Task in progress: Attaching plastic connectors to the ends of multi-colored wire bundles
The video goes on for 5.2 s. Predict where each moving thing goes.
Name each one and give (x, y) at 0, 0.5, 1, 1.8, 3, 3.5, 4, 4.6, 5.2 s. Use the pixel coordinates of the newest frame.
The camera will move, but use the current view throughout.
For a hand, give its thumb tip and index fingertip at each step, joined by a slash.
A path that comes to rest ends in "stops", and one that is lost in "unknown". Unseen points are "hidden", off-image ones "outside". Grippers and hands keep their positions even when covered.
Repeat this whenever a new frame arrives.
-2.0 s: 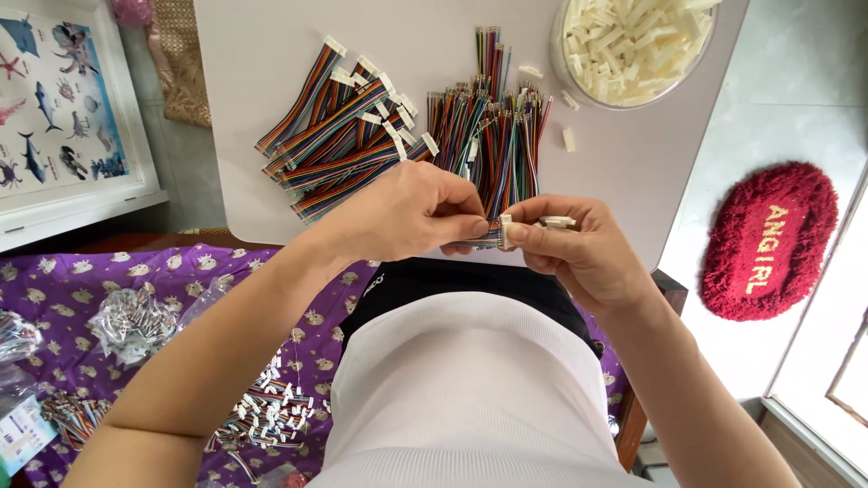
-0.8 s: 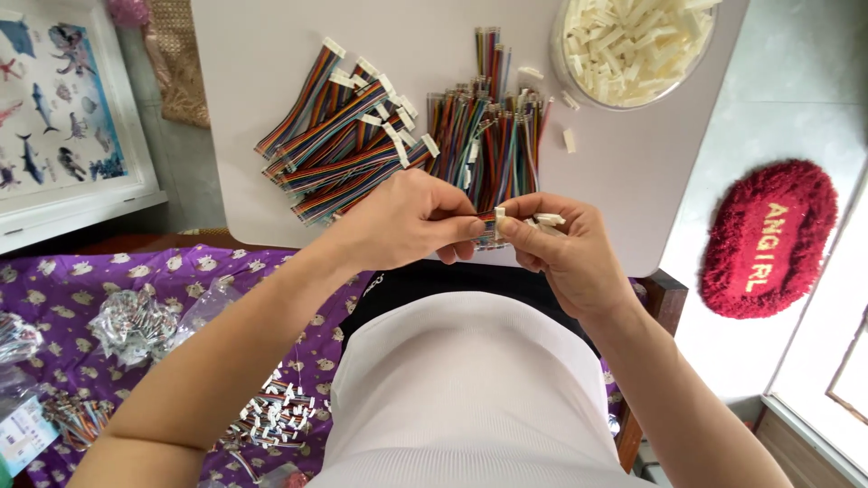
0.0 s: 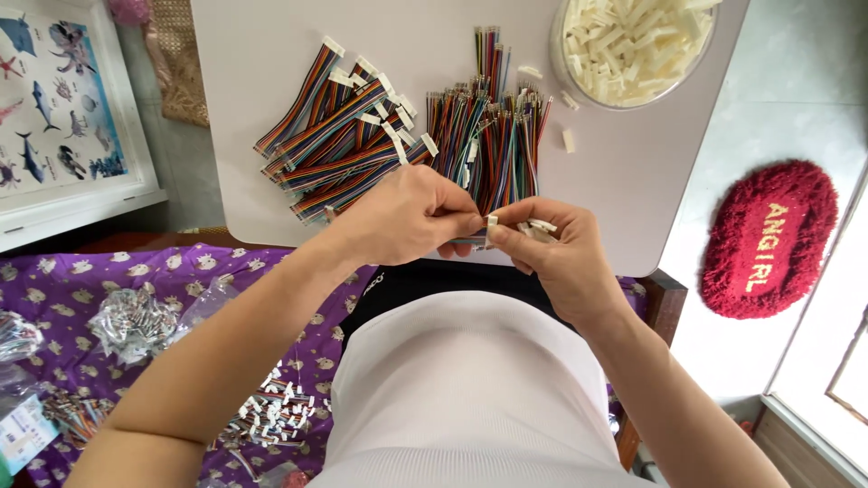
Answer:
multi-colored ribbon wire bundle: (468, 235) (456, 214) (457, 213) (407, 189) (317, 119) stops
multi-colored ribbon wire bundle: hidden hidden hidden hidden (467, 158) (482, 171) (465, 236) (463, 254) (449, 243)
white plastic connector: (491, 228) (494, 211) (488, 213) (498, 202) (372, 85) stops
handful of white plastic connectors: (540, 228) (541, 217) (536, 221) (543, 210) hidden hidden hidden (535, 237) (548, 232)
left hand: (481, 226)/(475, 251) (478, 223)/(468, 232) (478, 222)/(470, 227) (478, 212)/(475, 212) (468, 237)/(463, 225) (496, 201)/(503, 196) (513, 190)/(521, 196) (523, 225)/(523, 226) (510, 202)/(518, 203)
right hand: (491, 234)/(494, 222) (493, 214)/(496, 203) (490, 215)/(490, 206) (502, 199)/(496, 197) (471, 218)/(461, 232) (484, 250)/(483, 253) (545, 187)/(520, 190) (518, 177)/(512, 185) (532, 163)/(513, 192)

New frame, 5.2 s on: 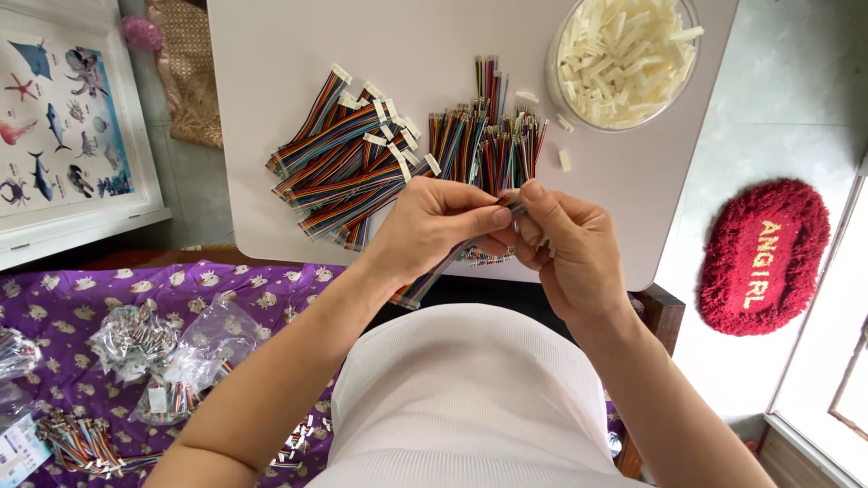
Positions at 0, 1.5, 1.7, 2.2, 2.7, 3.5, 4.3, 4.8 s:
multi-colored ribbon wire bundle: (452, 256) (483, 223) (483, 218) (485, 216) (481, 219) (456, 249) stops
left hand: (509, 217)/(517, 218) (500, 210)/(508, 215) (499, 209)/(507, 209) (503, 205)/(513, 213) (497, 204)/(507, 217) (498, 214)/(508, 221) (499, 218)/(508, 221) (502, 222)/(509, 226)
right hand: (529, 181)/(511, 208) (533, 188)/(502, 201) (532, 194)/(513, 197) (527, 189)/(503, 183) (526, 193)/(505, 185) (519, 200)/(511, 201) (517, 204)/(504, 208) (511, 199)/(499, 204)

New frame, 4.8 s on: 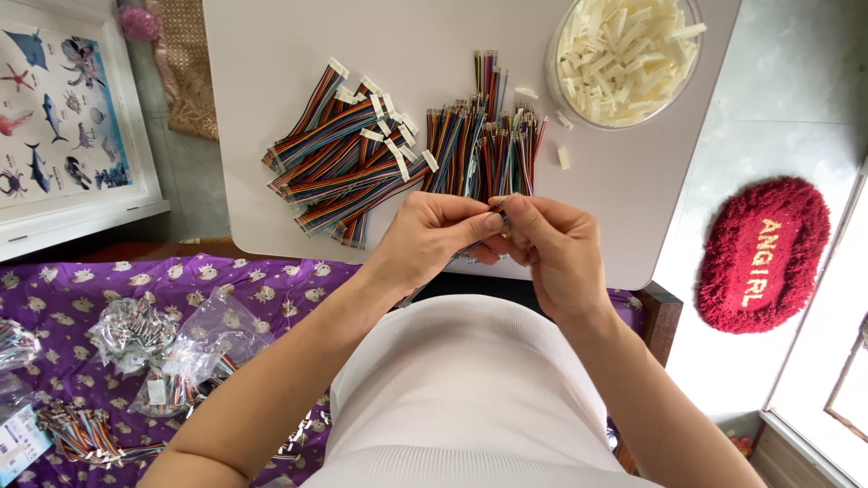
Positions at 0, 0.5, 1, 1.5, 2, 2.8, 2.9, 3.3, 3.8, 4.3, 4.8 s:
multi-colored ribbon wire bundle: (454, 251) (456, 238) (452, 250) (455, 248) (441, 259) (444, 270) (448, 269) (436, 269) stops
white plastic connector: hidden hidden hidden hidden hidden (507, 240) (508, 244) (511, 249) (508, 253) stops
handful of white plastic connectors: hidden hidden (530, 233) (533, 236) (537, 240) (543, 263) (543, 276) (545, 270) (544, 274) (552, 261) (555, 253)
left hand: (503, 218)/(509, 223) (493, 203)/(502, 208) (491, 220)/(498, 225) (499, 225)/(506, 224) (491, 224)/(498, 229) (496, 259)/(504, 263) (499, 256)/(507, 260) (490, 262)/(496, 269) stops
right hand: (513, 196)/(500, 201) (525, 199)/(507, 200) (529, 224)/(504, 178) (519, 214)/(514, 215) (530, 229)/(508, 197) (516, 242)/(506, 217) (508, 256)/(496, 232) (523, 250)/(507, 231) (521, 256)/(506, 237) stops

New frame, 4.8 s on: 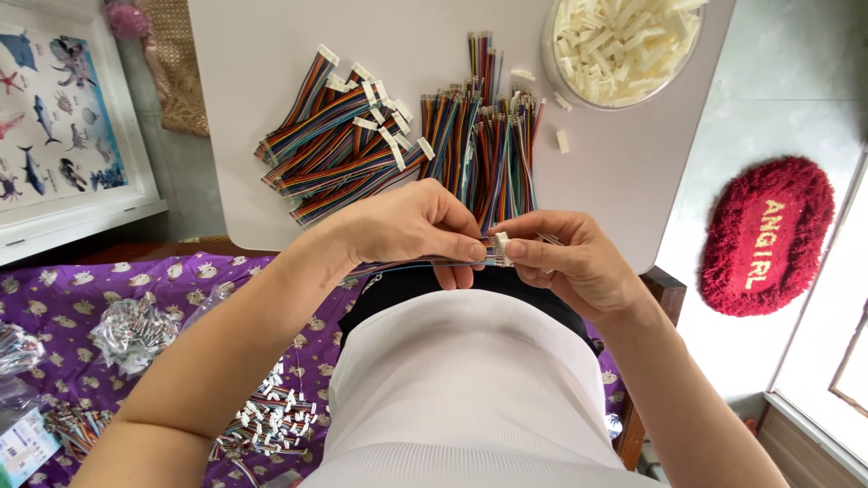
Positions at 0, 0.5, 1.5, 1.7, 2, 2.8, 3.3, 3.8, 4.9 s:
multi-colored ribbon wire bundle: (427, 262) (432, 258) (439, 255) (442, 249) (452, 228) (456, 216) (448, 216) (416, 214) (376, 186)
white plastic connector: (502, 248) (501, 244) (501, 239) (492, 240) (495, 227) (496, 211) (500, 206) (504, 206) (447, 160)
left hand: (480, 257)/(489, 262) (483, 251)/(492, 258) (478, 247)/(485, 259) (480, 252)/(481, 265) (487, 239)/(477, 264) (478, 222)/(467, 225) (478, 214)/(483, 210) (489, 234)/(480, 235) (430, 177)/(426, 181)
right hand: (510, 250)/(498, 230) (508, 247)/(497, 228) (502, 241)/(500, 223) (493, 246)/(489, 230) (495, 231)/(493, 216) (496, 216)/(494, 203) (501, 210)/(497, 200) (512, 204)/(500, 198) (523, 183)/(515, 191)

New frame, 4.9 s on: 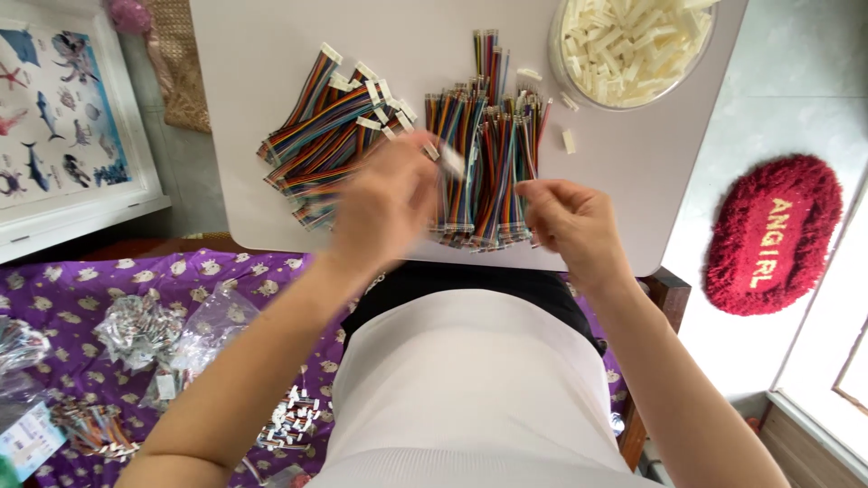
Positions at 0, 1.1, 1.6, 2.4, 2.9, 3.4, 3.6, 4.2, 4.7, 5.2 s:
multi-colored ribbon wire bundle: (380, 187) (316, 120) stops
multi-colored ribbon wire bundle: hidden (469, 159) (483, 165) (478, 251) (476, 257) (470, 257) (471, 254) (468, 254) (476, 254) (479, 246)
white plastic connector: (452, 161) (370, 93) stops
handful of white plastic connectors: hidden hidden hidden hidden (575, 236) hidden hidden hidden (568, 219) hidden
left hand: (434, 177)/(429, 181) (461, 215)/(438, 217) (504, 237)/(516, 222) (525, 211)/(527, 218) (524, 224)/(525, 231) (515, 235)/(515, 241) (511, 235)/(513, 240) (515, 228)/(514, 238) (517, 231)/(522, 230) (517, 226)/(520, 223)
right hand: (527, 183)/(519, 191) (470, 226)/(469, 216) (502, 248)/(496, 246) (540, 184)/(523, 188) (549, 191)/(518, 194) (535, 199)/(524, 206) (536, 205)/(519, 207) (535, 211)/(517, 198) (526, 217)/(522, 202) (528, 205)/(523, 200)

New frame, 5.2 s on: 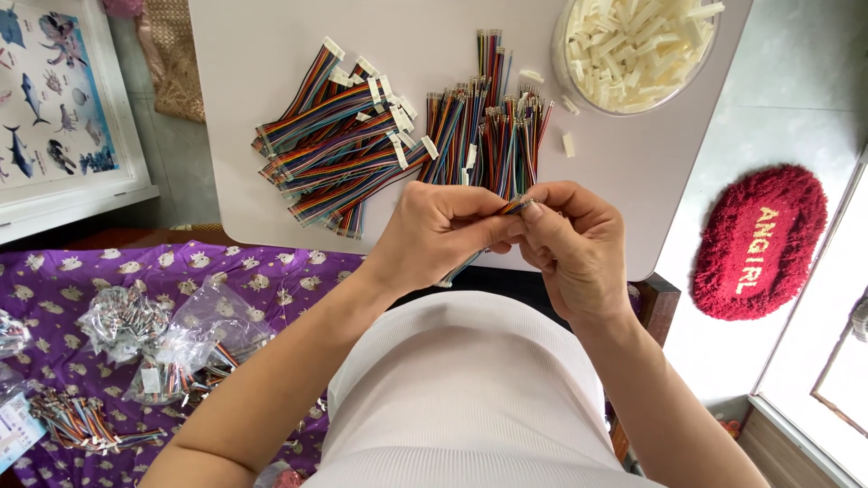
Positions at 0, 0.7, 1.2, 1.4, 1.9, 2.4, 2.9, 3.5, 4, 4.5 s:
multi-colored ribbon wire bundle: (479, 247) (474, 256) (471, 261) (470, 257) (462, 258) (460, 259) (461, 257) (462, 259) (469, 268) (484, 220)
left hand: (518, 228)/(521, 225) (519, 229)/(520, 230) (512, 231)/(511, 233) (517, 233)/(515, 235) (517, 232)/(512, 233) (517, 227)/(515, 231) (508, 224)/(505, 228) (511, 231)/(507, 235) (513, 220)/(518, 230) (502, 205)/(507, 210)
right hand: (529, 208)/(524, 202) (532, 199)/(515, 200) (523, 190)/(498, 199) (514, 186)/(496, 201) (515, 181)/(494, 213) (526, 185)/(501, 227) (537, 189)/(520, 234) (525, 181)/(496, 221) (516, 187)/(495, 191) (547, 199)/(509, 157)

